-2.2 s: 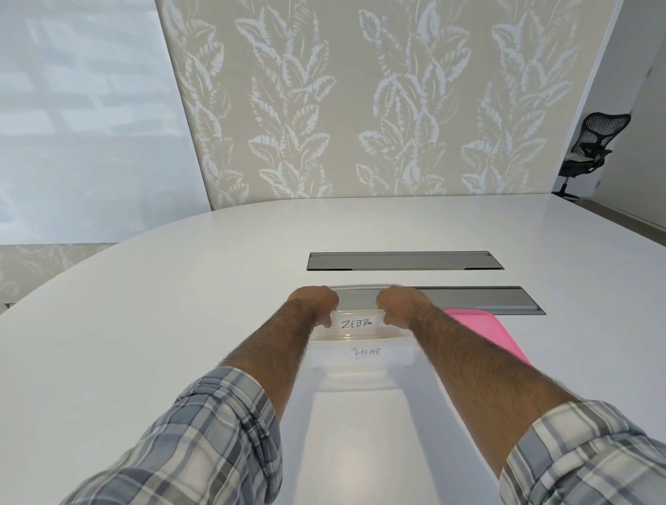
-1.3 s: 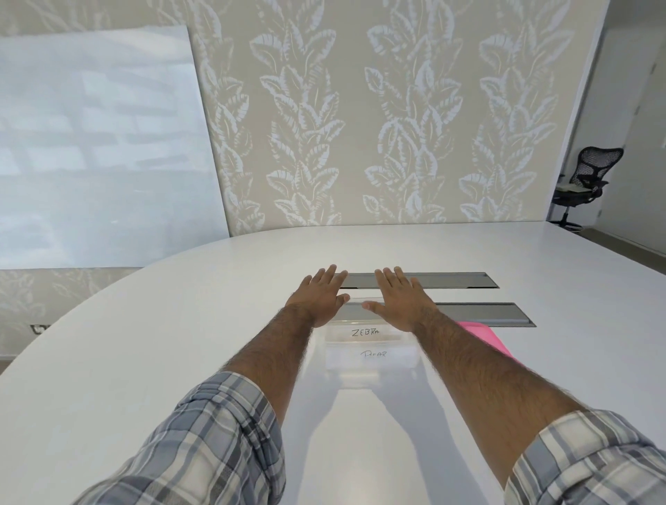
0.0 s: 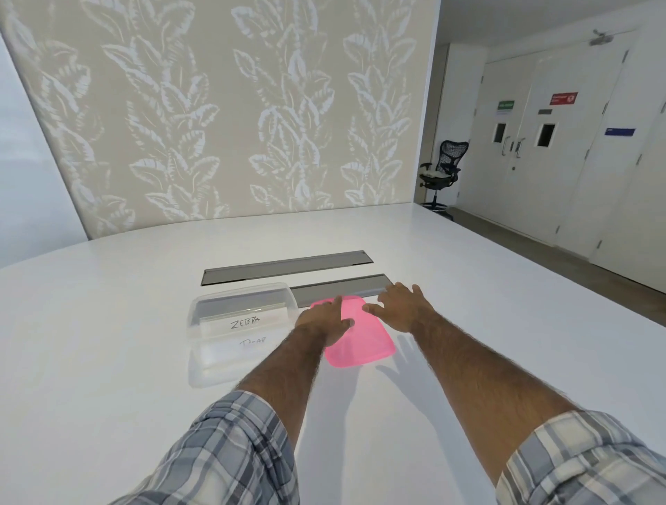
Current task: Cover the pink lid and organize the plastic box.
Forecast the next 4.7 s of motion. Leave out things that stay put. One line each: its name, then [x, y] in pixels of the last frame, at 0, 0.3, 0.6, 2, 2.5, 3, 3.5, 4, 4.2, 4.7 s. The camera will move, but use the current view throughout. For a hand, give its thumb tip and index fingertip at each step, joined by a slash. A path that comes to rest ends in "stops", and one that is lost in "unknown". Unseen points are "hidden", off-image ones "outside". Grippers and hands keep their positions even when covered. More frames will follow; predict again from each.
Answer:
pink plastic lid: [353, 329] [353, 329] [351, 329] [301, 303] [232, 286] [237, 294] [245, 303] [248, 307] stops
left hand: [352, 321]/[338, 299] [354, 330]/[331, 315] [343, 330]/[319, 328] [264, 298]/[275, 287] [163, 288]/[165, 296] [171, 288]/[167, 297] [186, 299]/[181, 305] [189, 306]/[186, 311] [191, 306]/[186, 312] [187, 305]/[191, 309]
right hand: [366, 307]/[383, 307] [366, 319]/[382, 317] [367, 327]/[381, 323] [341, 276]/[342, 274] [282, 282]/[282, 278] [275, 287]/[291, 291] [278, 294]/[294, 295] [283, 301]/[295, 298] stops

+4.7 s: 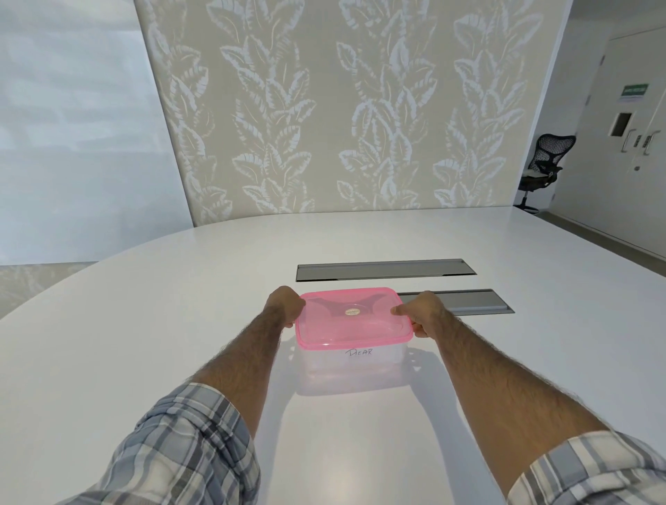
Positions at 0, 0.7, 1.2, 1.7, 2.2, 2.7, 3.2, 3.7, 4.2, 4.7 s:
left hand: [295, 304]/[299, 309] [306, 286]/[301, 298] [306, 285]/[299, 297] [302, 290]/[301, 291] [355, 305]/[325, 290] stops
right hand: [392, 314]/[409, 314] [396, 290]/[401, 296] [395, 289]/[400, 294] [393, 289]/[399, 296] [395, 290]/[401, 296] [400, 292]/[407, 315] [397, 289]/[400, 298] [380, 274]/[392, 285] [387, 288]/[389, 297] [383, 284]/[388, 294]

